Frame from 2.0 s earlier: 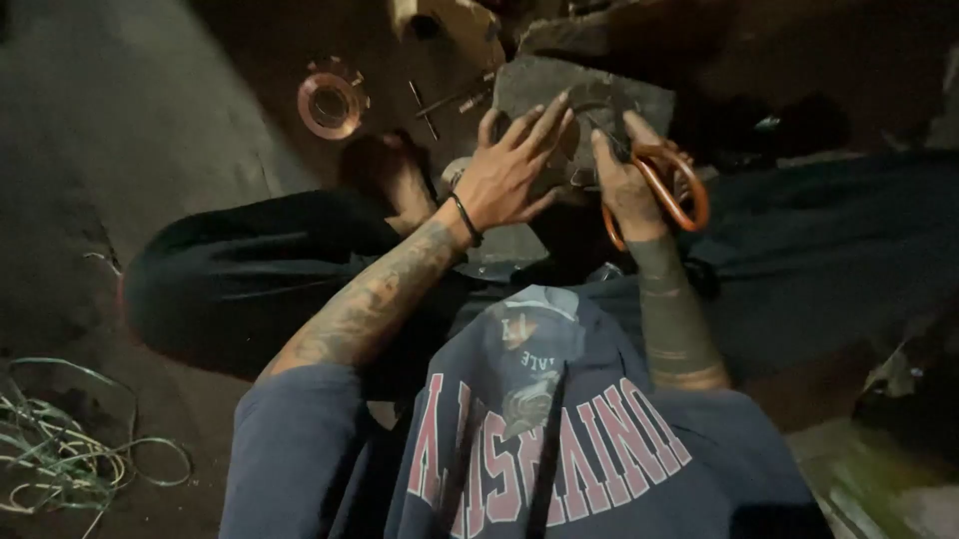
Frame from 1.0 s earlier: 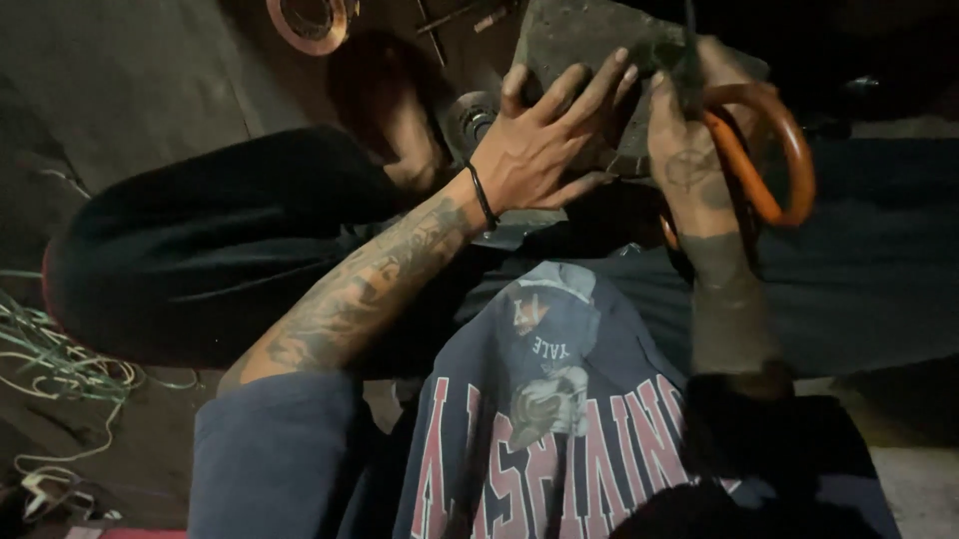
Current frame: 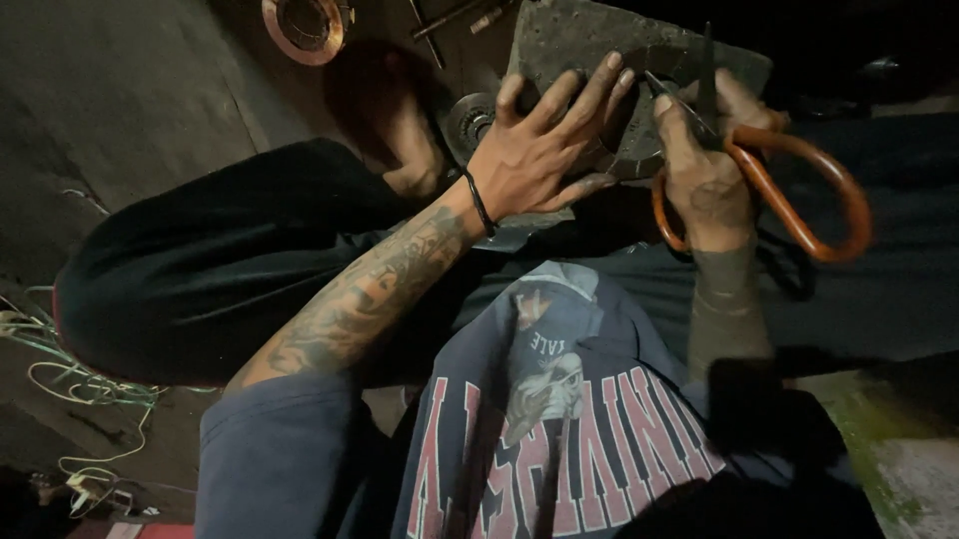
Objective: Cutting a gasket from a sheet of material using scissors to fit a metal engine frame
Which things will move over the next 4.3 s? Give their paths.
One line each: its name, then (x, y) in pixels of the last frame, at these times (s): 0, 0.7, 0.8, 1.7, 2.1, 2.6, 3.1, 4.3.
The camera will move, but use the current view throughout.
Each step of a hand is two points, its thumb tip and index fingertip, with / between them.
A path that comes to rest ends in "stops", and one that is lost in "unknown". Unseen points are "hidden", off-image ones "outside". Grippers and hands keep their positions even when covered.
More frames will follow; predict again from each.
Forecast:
orange-handled scissors: (722, 144) (704, 142) (704, 131) (712, 175) (688, 160) (683, 153) (716, 117) (725, 164)
dark flat metal ring plate: (641, 114) (641, 120) (639, 121) (619, 145) (630, 137) (628, 137) (611, 137) (631, 162)
left hand: (619, 168)/(625, 81) (609, 179)/(619, 100) (609, 179)/(619, 96) (597, 179)/(623, 91) (605, 200)/(615, 93) (602, 194)/(612, 97) (597, 203)/(618, 103) (581, 208)/(591, 177)
right hand: (660, 107)/(676, 91) (663, 117)/(661, 90) (657, 110)/(661, 80) (663, 136)/(719, 120) (637, 123)/(667, 107) (638, 118)/(687, 90) (663, 88)/(679, 61) (688, 118)/(688, 124)

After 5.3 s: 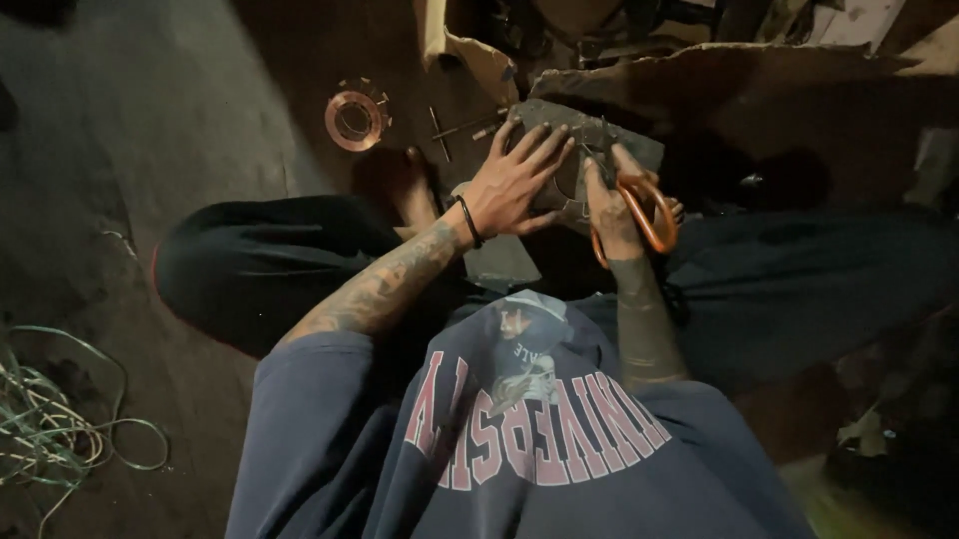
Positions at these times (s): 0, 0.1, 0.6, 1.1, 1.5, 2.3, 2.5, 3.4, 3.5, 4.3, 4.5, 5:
orange-handled scissors: (620, 186) (616, 191) (621, 177) (657, 174) (636, 181) (632, 167) (631, 172) (662, 181) (662, 178) (646, 184) (649, 186) (642, 159)
dark flat metal ring plate: (581, 174) (580, 175) (585, 169) (588, 167) (592, 166) (597, 156) (593, 158) (595, 168) (595, 167) (598, 157) stops
left hand: (564, 212)/(574, 140) (563, 212)/(574, 140) (566, 206)/(582, 134) (563, 207)/(578, 135) (569, 203)/(582, 130) (579, 195)/(588, 128) (581, 195)/(588, 133) (563, 212)/(597, 144) (571, 210)/(602, 138) (581, 200)/(589, 126) stops
right hand: (585, 164)/(613, 147) (585, 163)/(607, 149) (598, 140)/(606, 121) (616, 154)/(649, 137) (603, 158)/(618, 144) (603, 145)/(626, 126) (600, 124)/(609, 132) (628, 147)/(629, 154) (629, 144)/(626, 149) (609, 165)/(609, 149) (608, 168)/(610, 151) (613, 142)/(640, 121)

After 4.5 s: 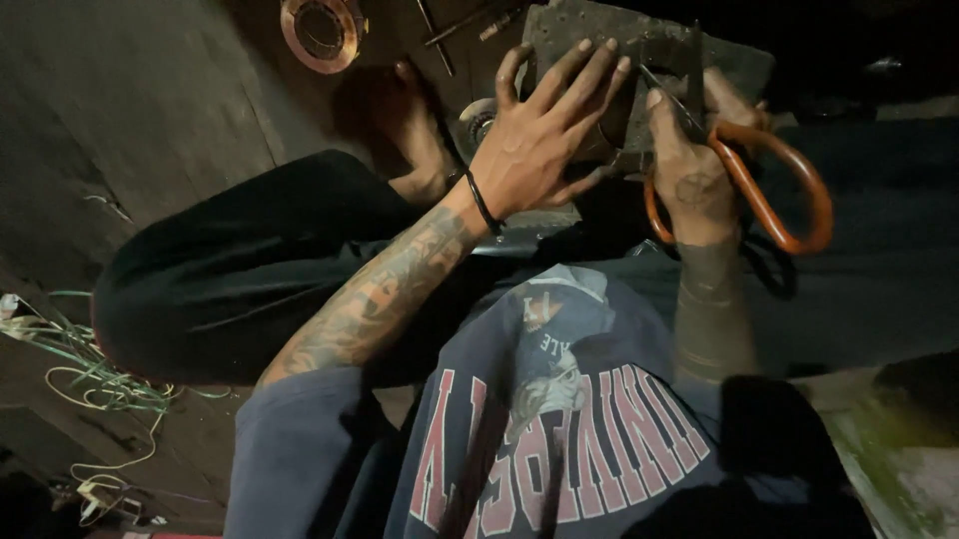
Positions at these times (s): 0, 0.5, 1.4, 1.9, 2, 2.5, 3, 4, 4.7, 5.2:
orange-handled scissors: (709, 138) (701, 107) (691, 146) (690, 147) (689, 150) (691, 145) (709, 99) (733, 172) (700, 120) (677, 142)
dark flat metal ring plate: (637, 105) (637, 110) (639, 104) (643, 102) (645, 102) (645, 102) (645, 95) (632, 125) (635, 134) (638, 140)
left hand: (608, 165)/(622, 63) (610, 171)/(627, 73) (617, 158)/(627, 74) (620, 158)/(625, 67) (618, 157)/(624, 68) (615, 159)/(625, 69) (625, 159)/(629, 67) (607, 188)/(628, 93) (594, 187)/(624, 96) (601, 183)/(633, 105)
right hand: (652, 108)/(655, 89) (658, 87)/(703, 43) (646, 94)/(663, 85) (647, 94)/(685, 80) (648, 93)/(665, 106) (654, 84)/(666, 91) (726, 90)/(677, 63) (688, 134)/(703, 116) (659, 88)/(682, 77) (636, 106)/(684, 85)

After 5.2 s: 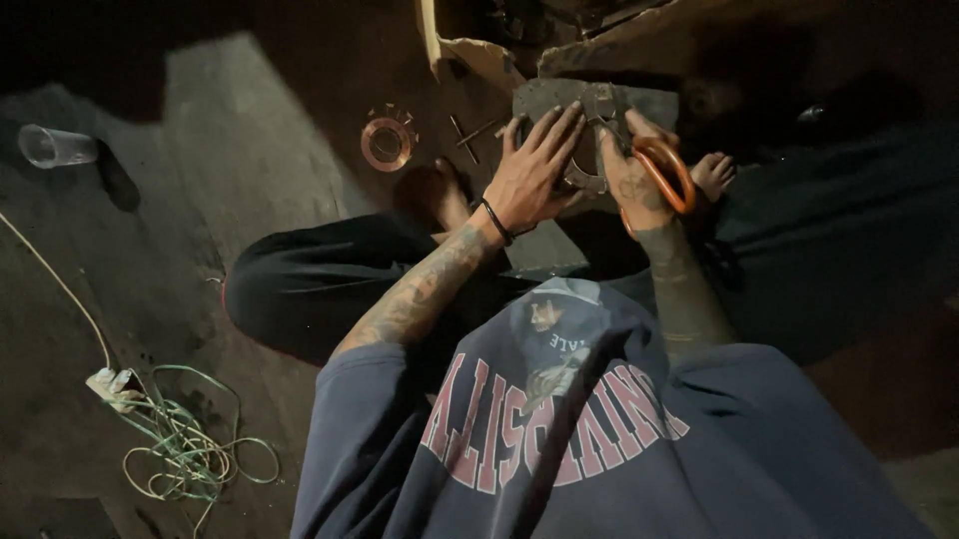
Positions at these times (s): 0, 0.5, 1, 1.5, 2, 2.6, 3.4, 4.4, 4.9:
orange-handled scissors: (635, 153) (640, 156) (628, 155) (640, 121) (642, 161) (645, 149) (676, 167) (639, 160) (649, 174)
right hand: (600, 131)/(629, 110) (609, 137)/(634, 117) (605, 125)/(622, 137) (607, 105)/(636, 82) (608, 133)/(632, 121) (611, 127)/(622, 107) (637, 135)/(638, 140) (603, 134)/(620, 118) (608, 144)/(626, 128)

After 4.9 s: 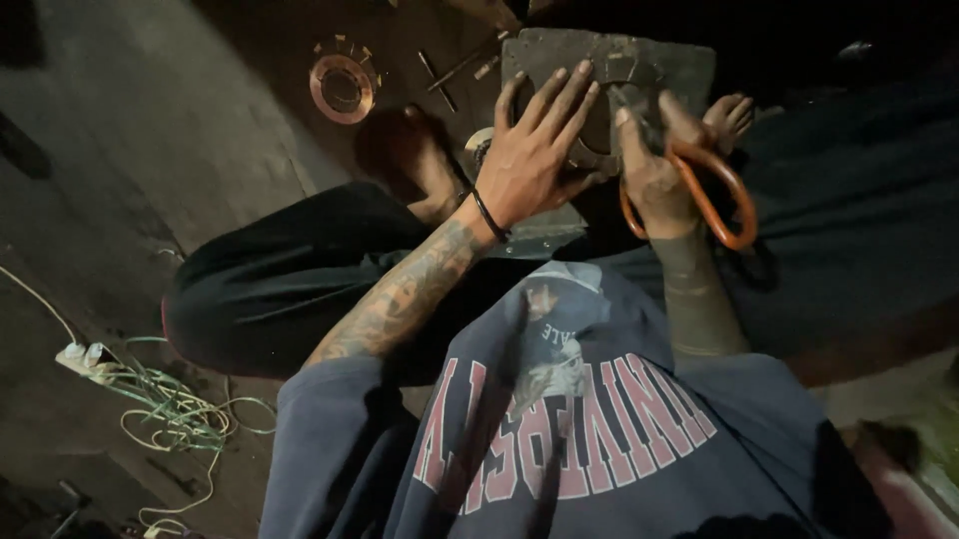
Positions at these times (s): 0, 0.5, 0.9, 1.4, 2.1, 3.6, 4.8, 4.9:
orange-handled scissors: (668, 154) (653, 148) (660, 112) (704, 163) (750, 149) (806, 137) (638, 113) (629, 99)
dark flat metal ring plate: (608, 118) (611, 119) (611, 117) (602, 145) (602, 144) (355, 58) (568, 99) (566, 101)
left hand: (602, 172)/(594, 83) (595, 175)/(598, 82) (593, 171)/(599, 82) (589, 189)/(582, 109) (558, 176)/(543, 153) (303, 68)/(293, 31) (562, 149)/(543, 64) (563, 145)/(544, 63)
right hand: (621, 115)/(644, 95) (616, 104)/(639, 102) (626, 90)/(644, 61) (660, 127)/(663, 132) (723, 94)/(722, 109) (756, 102)/(764, 84) (586, 100)/(601, 94) (580, 85)/(601, 71)

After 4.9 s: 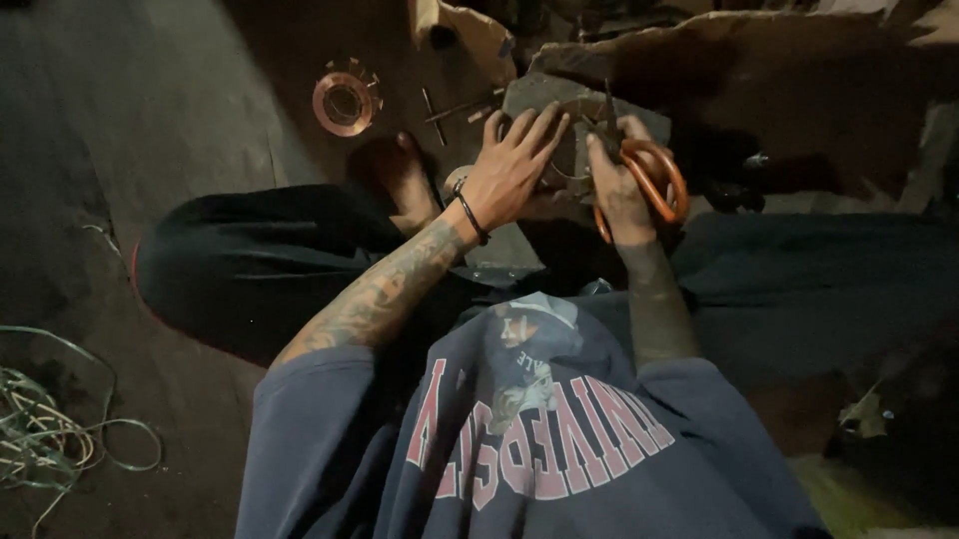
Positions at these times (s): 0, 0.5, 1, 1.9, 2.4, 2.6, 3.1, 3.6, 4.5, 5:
orange-handled scissors: (623, 159) (624, 166) (620, 158) (637, 172) (633, 151) (636, 147) (633, 168) (631, 164) (639, 170) (644, 168)
dark flat metal ring plate: (575, 150) (586, 147) (588, 142) (587, 145) (589, 142) (588, 146) (595, 143) (600, 140) stops
left hand: (565, 186)/(565, 115) (568, 187)/(574, 108) (567, 187)/(577, 108) (568, 191)/(577, 112) (570, 184)/(582, 112) (569, 187)/(582, 112) (571, 190)/(582, 111) (575, 187)/(586, 112) stops
right hand: (585, 141)/(603, 133) (597, 142)/(624, 128) (596, 131)/(611, 129) (600, 149)/(629, 131) (599, 124)/(619, 110) (604, 122)/(624, 110) (599, 138)/(609, 136) (604, 126)/(613, 133) (613, 129)/(618, 133) (611, 136)/(624, 134)

